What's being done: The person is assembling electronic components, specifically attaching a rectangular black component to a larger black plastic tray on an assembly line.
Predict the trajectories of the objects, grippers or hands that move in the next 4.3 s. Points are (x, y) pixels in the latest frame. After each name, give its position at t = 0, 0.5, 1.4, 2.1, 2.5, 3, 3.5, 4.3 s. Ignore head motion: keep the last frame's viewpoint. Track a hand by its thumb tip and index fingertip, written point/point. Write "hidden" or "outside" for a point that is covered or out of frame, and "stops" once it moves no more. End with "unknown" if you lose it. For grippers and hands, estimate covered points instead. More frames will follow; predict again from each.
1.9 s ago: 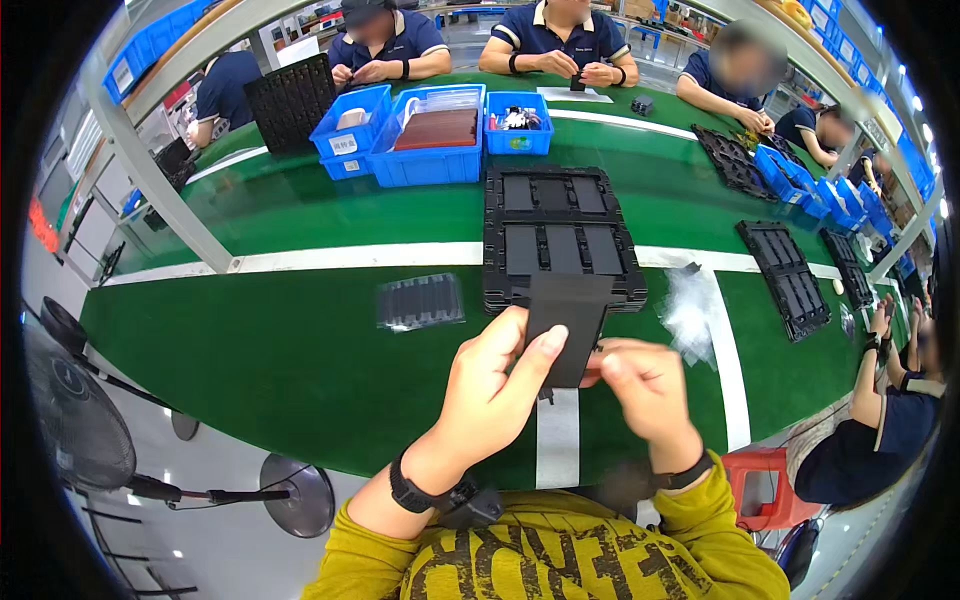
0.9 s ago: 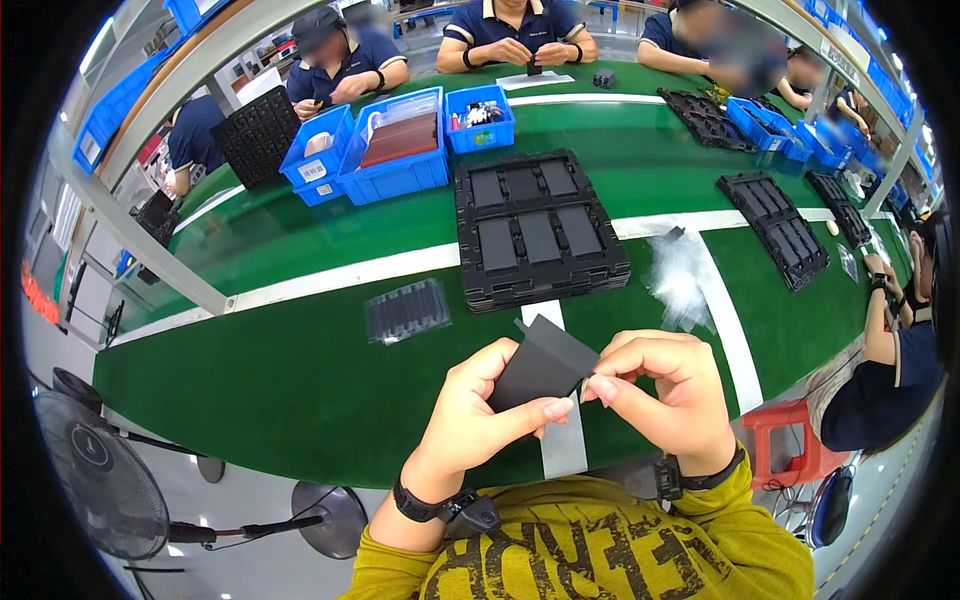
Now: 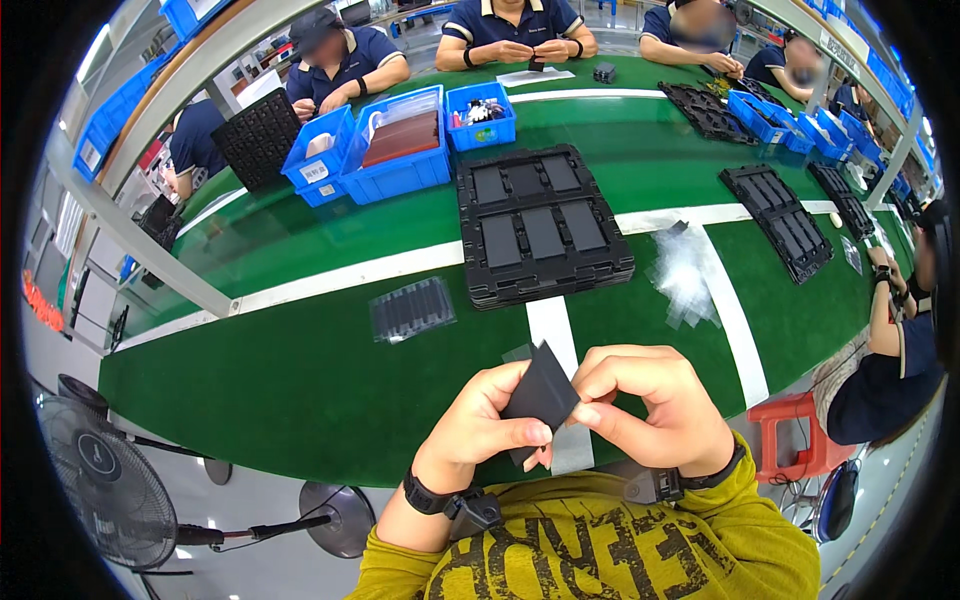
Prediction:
flat black rectangular battery: (540, 397) (518, 356) (536, 386) (507, 358) (505, 333) (535, 349) (537, 313) (509, 355)
left hand: (548, 436)/(566, 398) (535, 374)/(538, 352) (503, 387)/(493, 256) (519, 376)/(530, 336) (521, 341)/(549, 294) (545, 357)/(559, 292) (521, 342)/(533, 268) (492, 350)/(514, 286)
right hand: (581, 408)/(584, 409) (589, 340)/(591, 343) (556, 358)/(552, 427) (535, 369)/(530, 364) (561, 335)/(561, 320) (574, 330)/(580, 324) (561, 318)/(558, 309) (544, 355)/(527, 368)

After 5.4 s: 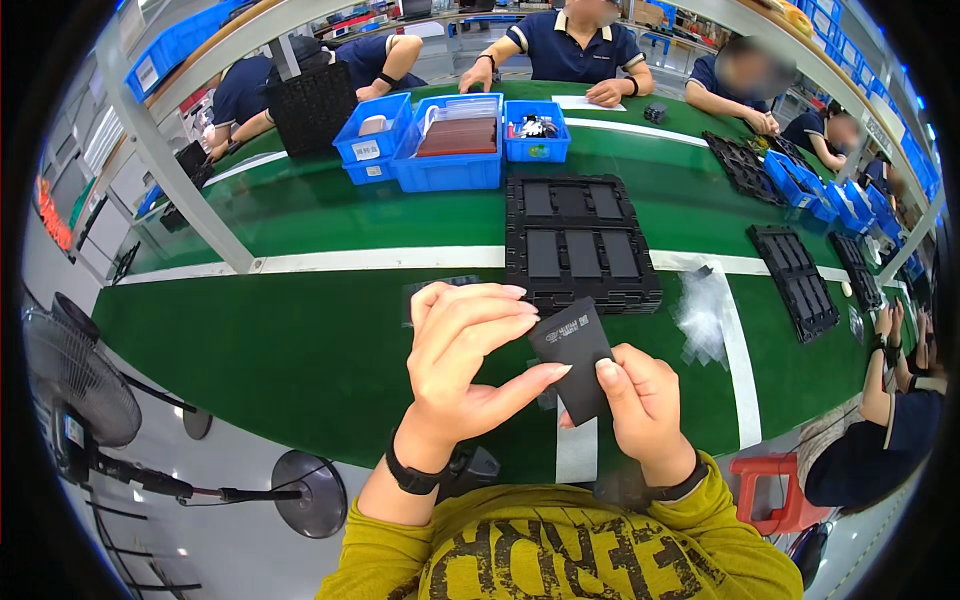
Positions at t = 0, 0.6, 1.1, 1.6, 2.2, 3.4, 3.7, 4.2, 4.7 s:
flat black rectangular battery: (576, 360) (582, 371) (568, 374) (594, 372) (585, 371) (569, 369) (615, 318) (581, 196) (566, 198)
small sheet of black adhesive strips: (573, 381) (573, 381) (573, 381) (573, 381) (573, 381) (573, 381) (573, 381) (552, 372) (556, 349)
left hand: (550, 362)/(528, 323) (559, 378)/(586, 315) (559, 333)/(541, 264) (541, 367)/(550, 239) (565, 371)/(575, 339) (554, 377)/(528, 335) (535, 365)/(485, 370) (562, 392)/(554, 343) (566, 371)/(557, 329)
right hand: (601, 363)/(582, 381) (599, 375)/(591, 397) (580, 381)/(583, 393) (618, 355)/(583, 391) (581, 397)/(590, 383) (581, 402)/(590, 382) (619, 352)/(620, 338) (595, 195)/(592, 200) (597, 206)/(603, 217)

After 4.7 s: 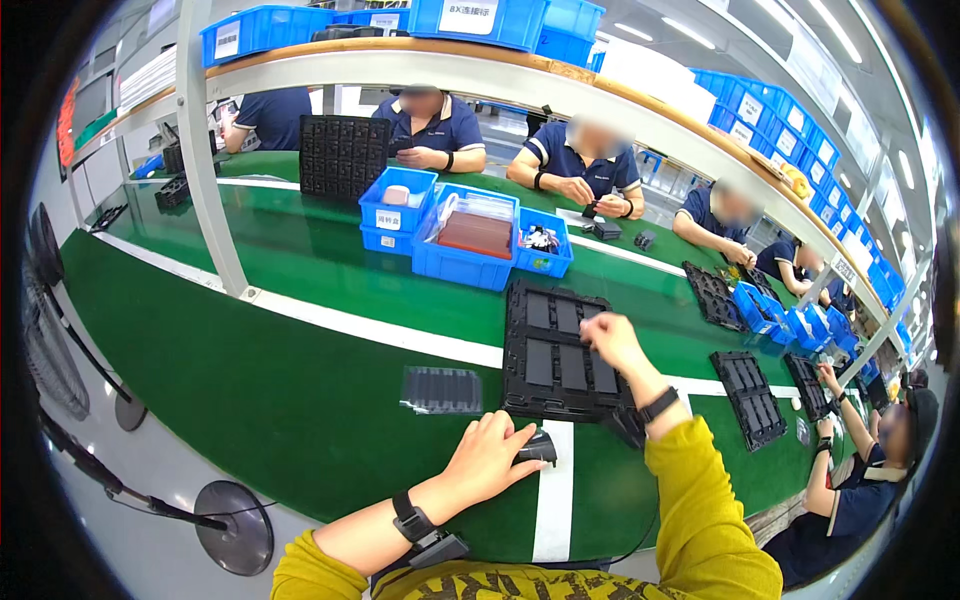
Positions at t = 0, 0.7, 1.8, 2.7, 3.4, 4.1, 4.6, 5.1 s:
flat black rectangular battery: (589, 321) (589, 321) (589, 321) (604, 348) (589, 438) (585, 437) (582, 441) (582, 445)
small sheet of black adhesive strips: (537, 447) (552, 470) (544, 480) stops
left hand: (540, 466)/(535, 429) (539, 457)/(527, 405) (532, 481)/(538, 448) (531, 455)/(531, 443) (582, 438)/(588, 390) (577, 411)/(588, 403) (559, 396)/(603, 407) (570, 420)/(586, 392)
right hand: (581, 324)/(583, 334) (570, 448)/(579, 443) (593, 336)/(604, 333) (601, 380)/(618, 370) (606, 427)/(614, 405) (590, 443)/(608, 397) (583, 448)/(606, 405) (586, 452)/(609, 397)

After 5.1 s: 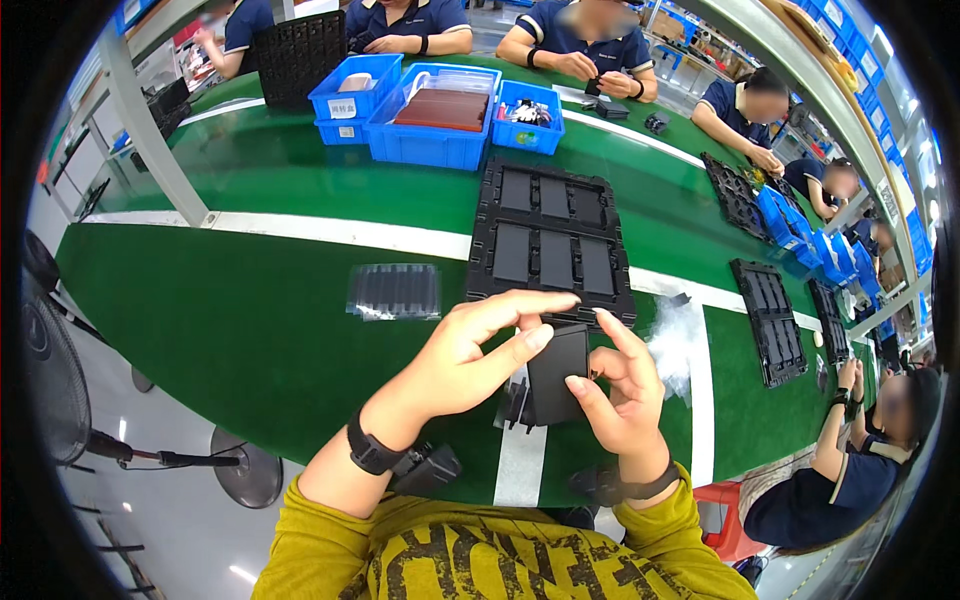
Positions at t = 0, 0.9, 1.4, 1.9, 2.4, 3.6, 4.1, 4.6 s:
flat black rectangular battery: (558, 374) (544, 368) (554, 365) (538, 369) (549, 364) (564, 375) (584, 380) (603, 382)
left hand: (542, 337)/(567, 298) (517, 340)/(548, 318) (505, 298)/(543, 294) (537, 321)/(542, 326) (524, 320)/(514, 329) (581, 328)/(564, 333) (565, 342)/(587, 328) (485, 430)/(518, 395)
right hand: (568, 379)/(601, 307) (552, 387)/(547, 385) (554, 384)/(547, 376) (541, 392)/(544, 389) (553, 384)/(549, 380) (610, 394)/(550, 391) (623, 397)/(567, 388) (634, 403)/(584, 390)

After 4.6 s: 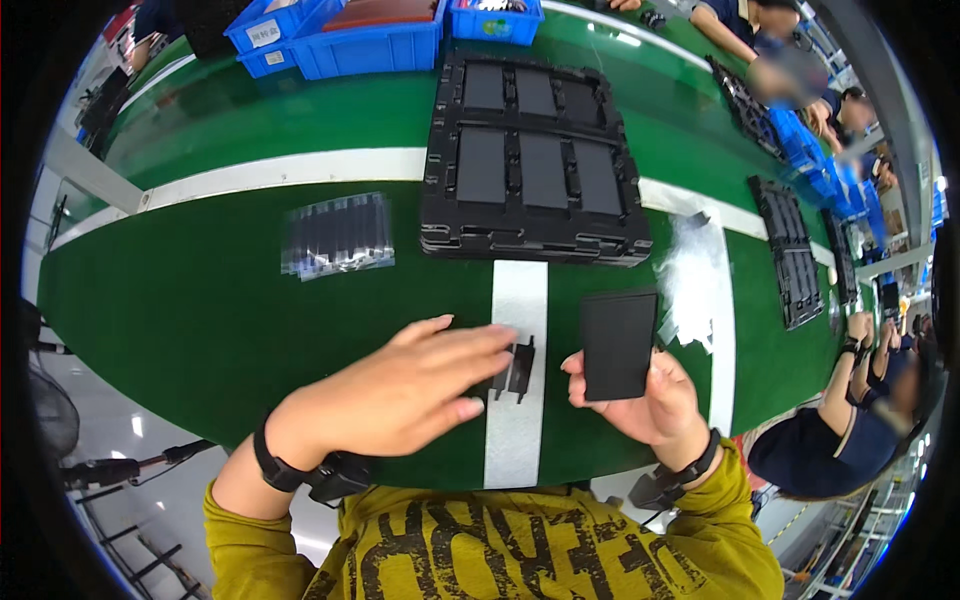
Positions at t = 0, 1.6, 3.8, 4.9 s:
flat black rectangular battery: (618, 345) (572, 378) (571, 378) (571, 360)
left hand: (470, 406)/(507, 357) (467, 468)/(502, 406) unknown
right hand: (657, 368)/(592, 349) (597, 400)/(574, 375) (594, 399)/(572, 376) (591, 386)/(573, 362)

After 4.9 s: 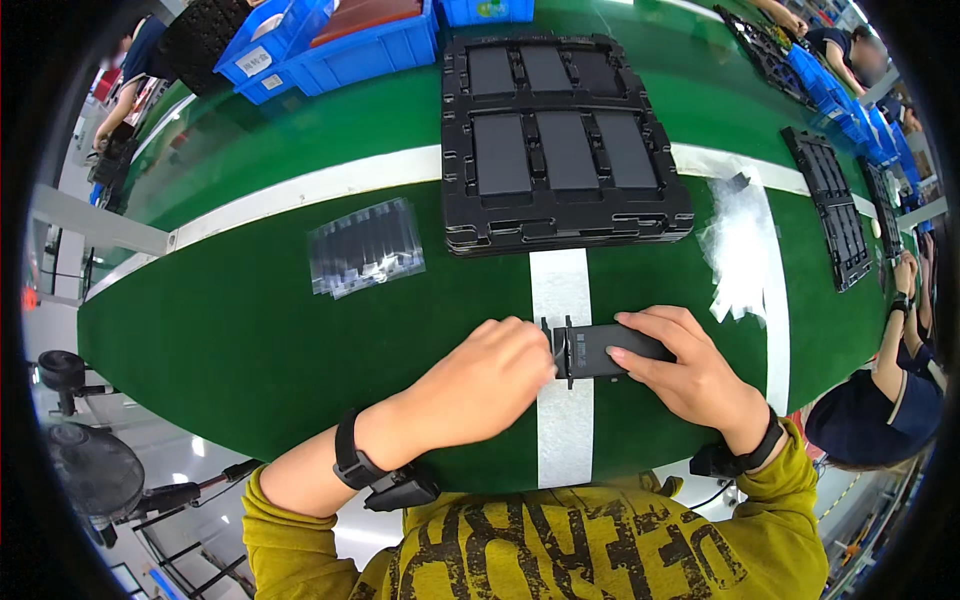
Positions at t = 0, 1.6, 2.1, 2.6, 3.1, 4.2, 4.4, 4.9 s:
flat black rectangular battery: (618, 349) (660, 286) (660, 225) (703, 278) (718, 374) (462, 110) (658, 443) (555, 237)
small sheet of black adhesive strips: (550, 349) (555, 382) stops
left hand: (540, 380)/(538, 372) (635, 190)/(596, 195) (674, 142)/(682, 132) (727, 353)/(713, 242) (705, 430)/(716, 290) (253, 40)/outside unknown
right hand: (641, 375)/(620, 352) (654, 359)/(718, 361) (758, 354)/(771, 335) (819, 366)/(829, 332) (811, 423)/(822, 432) (567, 321)/(604, 306) (729, 317)/(685, 515) (628, 247)/(595, 236)

